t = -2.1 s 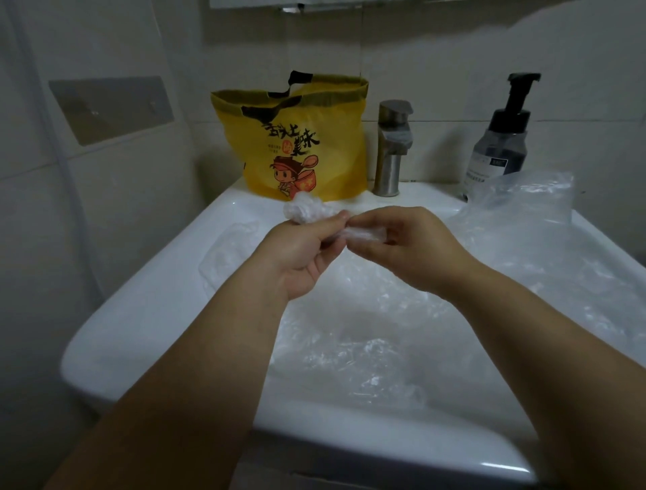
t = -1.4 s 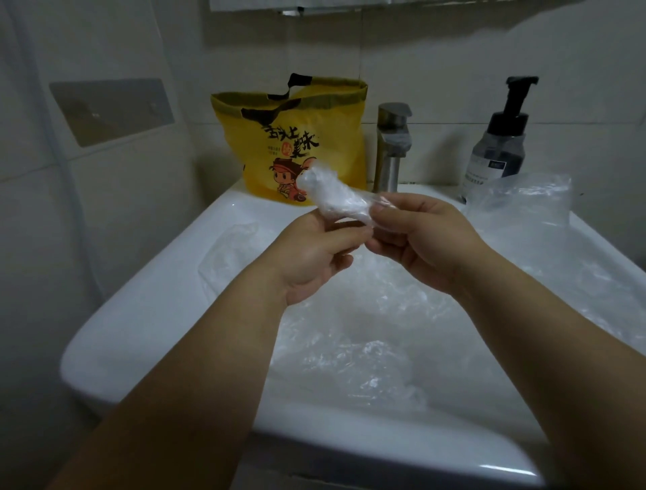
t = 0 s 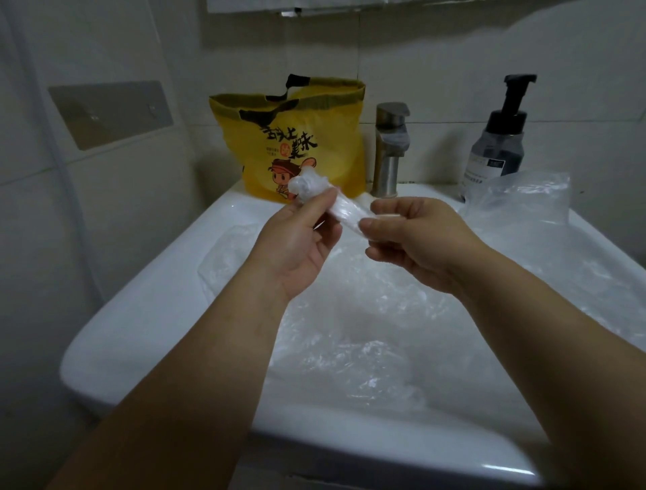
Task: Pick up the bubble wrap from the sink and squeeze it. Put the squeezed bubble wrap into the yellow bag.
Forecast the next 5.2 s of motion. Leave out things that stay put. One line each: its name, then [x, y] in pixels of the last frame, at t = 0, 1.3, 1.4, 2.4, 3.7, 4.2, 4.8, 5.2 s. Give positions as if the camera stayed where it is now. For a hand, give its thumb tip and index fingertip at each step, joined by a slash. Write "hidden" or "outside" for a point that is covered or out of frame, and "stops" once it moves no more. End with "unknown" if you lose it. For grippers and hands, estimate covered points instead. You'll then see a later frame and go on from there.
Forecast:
clear plastic wrap piece: [334, 202] [356, 234] [356, 226] [329, 196] [289, 109] hidden hidden hidden
left hand: [336, 189]/[341, 185] [330, 231]/[343, 226] [329, 220]/[341, 215] [364, 188]/[372, 203] [240, 57]/[263, 103] [241, 93]/[249, 103] [374, 287]/[356, 262] [343, 324]/[349, 327]
right hand: [357, 225]/[360, 211] [384, 231]/[377, 226] [384, 221]/[376, 220] [360, 224]/[355, 237] [327, 108]/[325, 101] [333, 77]/[313, 28] [379, 255]/[378, 236] [357, 294]/[364, 264]

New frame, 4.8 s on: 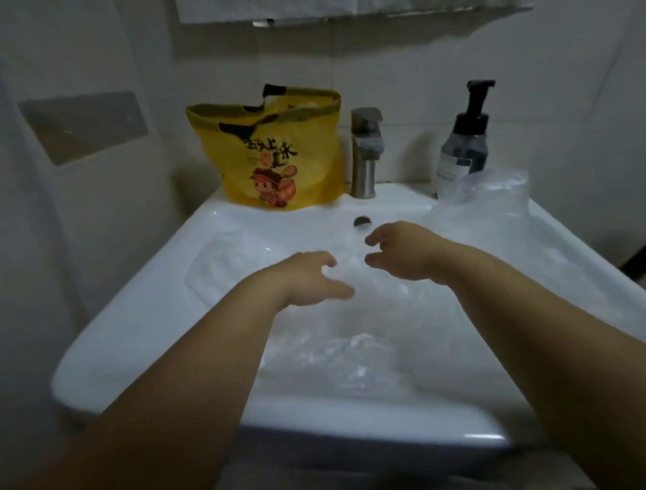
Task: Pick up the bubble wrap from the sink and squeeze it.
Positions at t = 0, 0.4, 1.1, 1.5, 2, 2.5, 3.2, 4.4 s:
clear plastic wrap piece: hidden hidden [357, 213] [352, 227] [338, 212] [342, 231] [357, 242] [343, 206]
left hand: [359, 285]/[341, 262] [331, 323]/[337, 324] [306, 205]/[295, 198] [325, 227]/[326, 231] [336, 225]/[336, 231] [345, 210]/[328, 216] [339, 264]/[321, 271] [298, 216]/[302, 204]
right hand: [361, 255]/[359, 236] [343, 293]/[348, 264] [353, 230]/[341, 234] [345, 251]/[344, 245] [325, 252]/[345, 212] [347, 235]/[359, 246] [383, 208]/[371, 201] [372, 206]/[369, 212]

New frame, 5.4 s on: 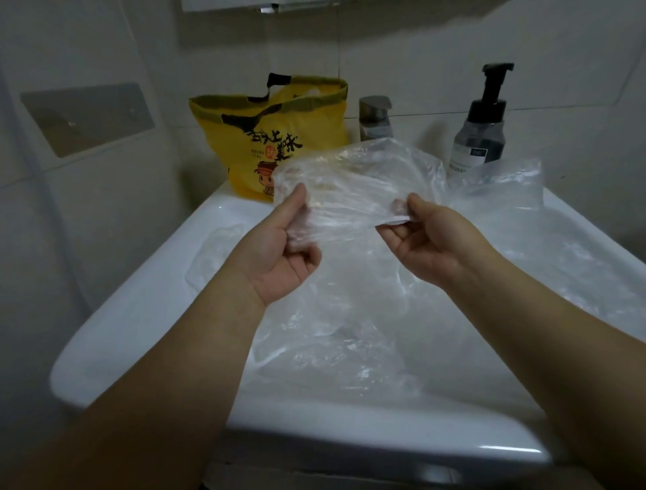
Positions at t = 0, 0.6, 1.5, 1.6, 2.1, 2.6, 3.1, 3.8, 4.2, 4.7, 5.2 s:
clear plastic wrap piece: [355, 192] [367, 206] [353, 230] [356, 228] [363, 232] [356, 228] [360, 209] [362, 221] [363, 233] [374, 237] [370, 212]
left hand: [309, 187]/[315, 204] [342, 209]/[344, 221] [288, 198]/[304, 212] [287, 201]/[303, 214] [311, 213]/[295, 181] [314, 230]/[307, 196] [294, 199]/[306, 196] [322, 211]/[321, 232] [343, 217]/[325, 201] [355, 257]/[350, 278] [336, 233]/[335, 247]
right hand: [398, 198]/[387, 199] [407, 187]/[390, 186] [396, 193]/[376, 206] [408, 184]/[380, 201] [412, 191]/[409, 174] [391, 224]/[393, 187] [420, 167]/[409, 175] [392, 188]/[374, 197] [392, 196]/[397, 177] [403, 176]/[407, 179] [383, 216]/[374, 199]

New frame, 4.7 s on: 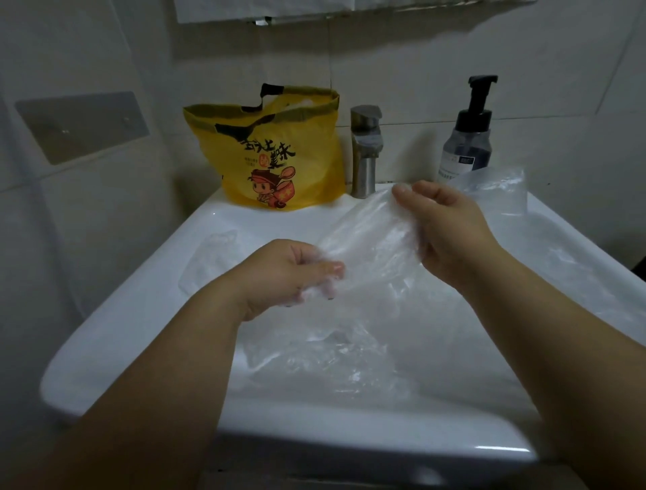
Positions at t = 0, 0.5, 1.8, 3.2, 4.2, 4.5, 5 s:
clear plastic wrap piece: [365, 242] [361, 218] [367, 246] [339, 230] [333, 259] [336, 261] [340, 236]
left hand: [346, 262]/[342, 282] [328, 239]/[327, 253] [368, 271]/[369, 275] [330, 249]/[345, 229] [328, 203]/[340, 223] [319, 247]/[334, 227] [314, 233]/[327, 219]
right hand: [393, 183]/[397, 186] [373, 223]/[365, 206] [369, 185]/[346, 201] [343, 215]/[354, 227] [333, 254]/[348, 213] [337, 255]/[350, 209] [335, 244]/[326, 231]

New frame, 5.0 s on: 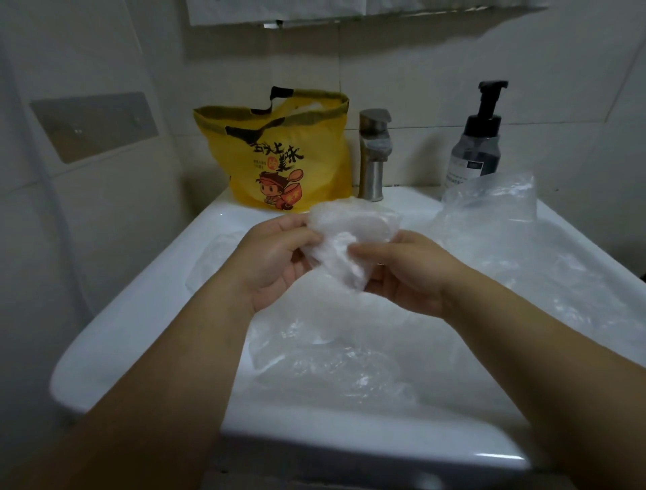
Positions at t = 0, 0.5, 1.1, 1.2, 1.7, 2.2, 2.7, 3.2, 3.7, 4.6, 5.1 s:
clear plastic wrap piece: [348, 239] [350, 237] [355, 223] [356, 235] [361, 244] [352, 248] [351, 243] [347, 238] [342, 228] [329, 239] [352, 249]
left hand: [322, 236]/[335, 222] [328, 232]/[334, 220] [328, 227]/[339, 212] [332, 230]/[340, 222] [331, 240]/[341, 236] [320, 218]/[341, 247] [346, 254]/[344, 238] [335, 237]/[336, 228] [329, 227]/[322, 213] [312, 207]/[317, 220] [330, 255]/[339, 246]
right hand: [344, 247]/[334, 234] [351, 245]/[335, 236] [373, 235]/[353, 212] [373, 236]/[349, 213] [391, 226]/[386, 227] [364, 253]/[357, 242] [362, 235]/[354, 234] [359, 243]/[355, 223] [362, 232]/[363, 251] [344, 241]/[345, 258] [372, 248]/[360, 246]

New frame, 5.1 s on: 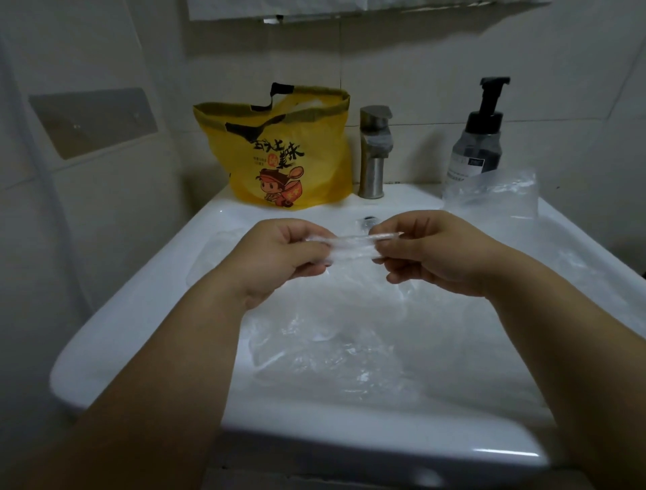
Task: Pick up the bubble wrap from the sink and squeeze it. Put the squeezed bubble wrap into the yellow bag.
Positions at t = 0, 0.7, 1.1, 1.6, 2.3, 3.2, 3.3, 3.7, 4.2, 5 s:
clear plastic wrap piece: [352, 245] [351, 242] [344, 236] [303, 224] [314, 228] [322, 186] [311, 165] [282, 63] [280, 111] [280, 111]
left hand: [330, 251]/[339, 243] [337, 232]/[343, 238] [333, 236]/[328, 220] [355, 204]/[383, 227] [304, 179]/[324, 217] [293, 161]/[300, 179] [275, 143]/[286, 157] [217, 114]/[224, 114] [225, 147]/[233, 141] [337, 205]/[340, 211]
right hand: [373, 244]/[361, 242] [382, 237]/[374, 233] [369, 248]/[362, 237] [332, 244]/[322, 257] [334, 246]/[331, 256] [355, 191]/[345, 192] [341, 163]/[333, 164] [314, 37]/[309, 32] [299, 81]/[291, 70] [334, 247]/[336, 251]

